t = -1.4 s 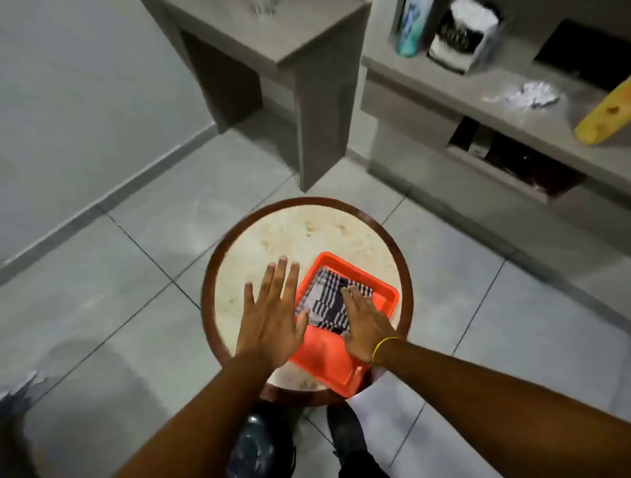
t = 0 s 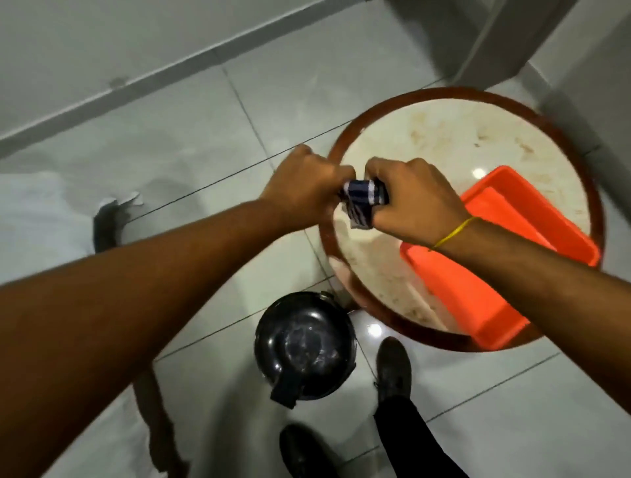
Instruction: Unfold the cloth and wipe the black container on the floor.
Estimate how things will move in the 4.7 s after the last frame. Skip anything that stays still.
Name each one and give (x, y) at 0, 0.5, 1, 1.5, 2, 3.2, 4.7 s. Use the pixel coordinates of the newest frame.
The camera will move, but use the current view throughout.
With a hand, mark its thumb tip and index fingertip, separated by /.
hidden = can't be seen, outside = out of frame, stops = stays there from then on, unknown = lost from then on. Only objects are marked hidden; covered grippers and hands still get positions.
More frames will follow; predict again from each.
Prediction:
black and white checkered cloth: (362, 199) (283, 312) (285, 327) (276, 357) (320, 321) (322, 359) (303, 352)
left hand: (334, 191)/(337, 190) (272, 340)/(274, 315) (266, 385)/(283, 387) (264, 392)/(278, 388) (269, 394)/(276, 394) (261, 363)/(278, 382) (256, 367)/(275, 381)
right hand: (362, 208)/(375, 197) (305, 330)/(289, 315) (271, 338)/(273, 311) (276, 383)/(261, 368) (308, 313)/(328, 299) (307, 392)/(300, 358) (296, 392)/(277, 368)

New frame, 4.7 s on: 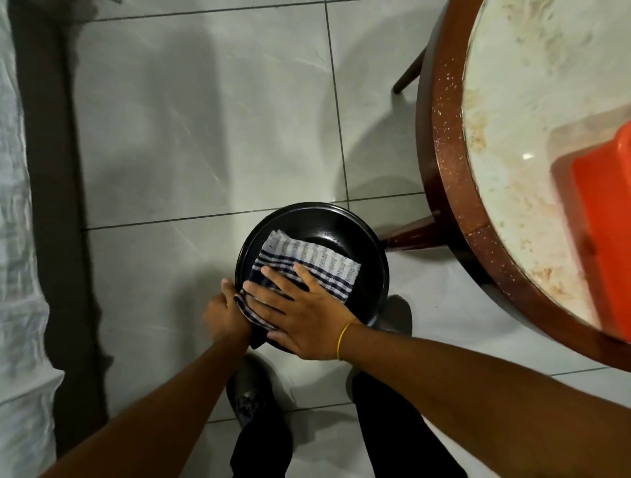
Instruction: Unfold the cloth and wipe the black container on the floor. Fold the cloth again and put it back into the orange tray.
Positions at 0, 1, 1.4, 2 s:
black and white checkered cloth: (299, 279) (367, 283) (367, 292) outside
left hand: (223, 279)/(244, 305) (354, 253)/(336, 223) (372, 255)/(367, 257) outside
right hand: (272, 329)/(254, 289) (382, 283)/(395, 273) (382, 287)/(389, 277) outside

